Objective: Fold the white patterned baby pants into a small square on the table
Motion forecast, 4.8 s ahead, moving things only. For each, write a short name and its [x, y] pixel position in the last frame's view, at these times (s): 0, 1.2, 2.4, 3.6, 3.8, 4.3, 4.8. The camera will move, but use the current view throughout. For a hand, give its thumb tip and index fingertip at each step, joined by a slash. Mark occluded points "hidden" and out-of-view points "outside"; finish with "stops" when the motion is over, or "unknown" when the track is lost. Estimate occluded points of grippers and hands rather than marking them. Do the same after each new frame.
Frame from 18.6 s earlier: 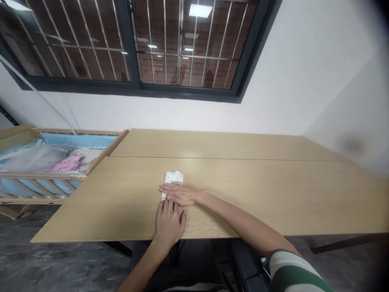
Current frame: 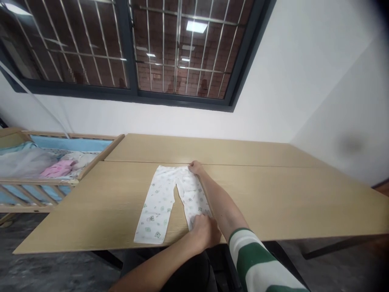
white patterned baby pants: [173, 195] [156, 204] [158, 204] [164, 189] stops
left hand: [220, 231]/[216, 232] [138, 228]/[135, 240] [154, 247]/[154, 231] [160, 170]/[160, 168] [165, 189]/[161, 181] [167, 213]/[159, 203] [153, 206]/[156, 203]

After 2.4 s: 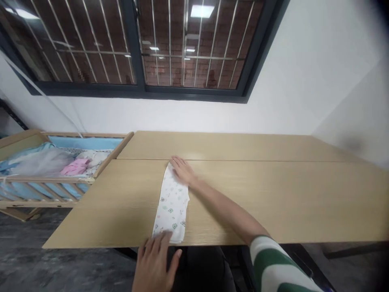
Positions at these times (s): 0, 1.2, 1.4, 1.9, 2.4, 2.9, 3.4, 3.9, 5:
white patterned baby pants: [172, 204] [177, 188] [179, 187] [177, 188] [177, 188] [179, 188] [179, 183] [177, 181] [182, 177]
left hand: [172, 249]/[171, 233] [172, 169]/[172, 167] [178, 189]/[174, 181] [182, 213]/[173, 203] [167, 206]/[169, 202] [172, 201]/[171, 197] [170, 182]/[164, 177] [182, 188]/[176, 175] [174, 183]/[170, 177]
right hand: [173, 172]/[169, 163] [184, 171]/[184, 169] [181, 174]/[178, 168] [168, 190]/[161, 182] [177, 184]/[175, 179] [191, 195]/[185, 193] [187, 180]/[191, 176] [177, 189]/[175, 176] [188, 168]/[189, 160]

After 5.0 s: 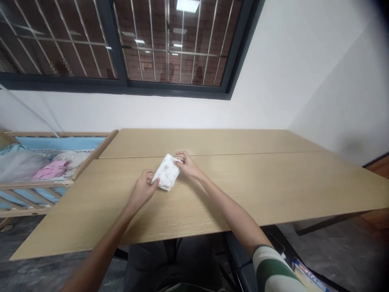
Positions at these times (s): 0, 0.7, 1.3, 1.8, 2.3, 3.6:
white patterned baby pants: [167, 172] [169, 181] [170, 183] stops
left hand: [159, 178]/[156, 173] [180, 204]/[174, 196] [176, 200]/[172, 193] [169, 204]/[169, 196] [169, 212]/[169, 206] [171, 215]/[172, 210]
right hand: [173, 163]/[175, 155] [162, 198]/[152, 190] [169, 176]/[163, 168] [178, 172]/[177, 162] [185, 225]/[182, 209] [273, 279]/[286, 282]

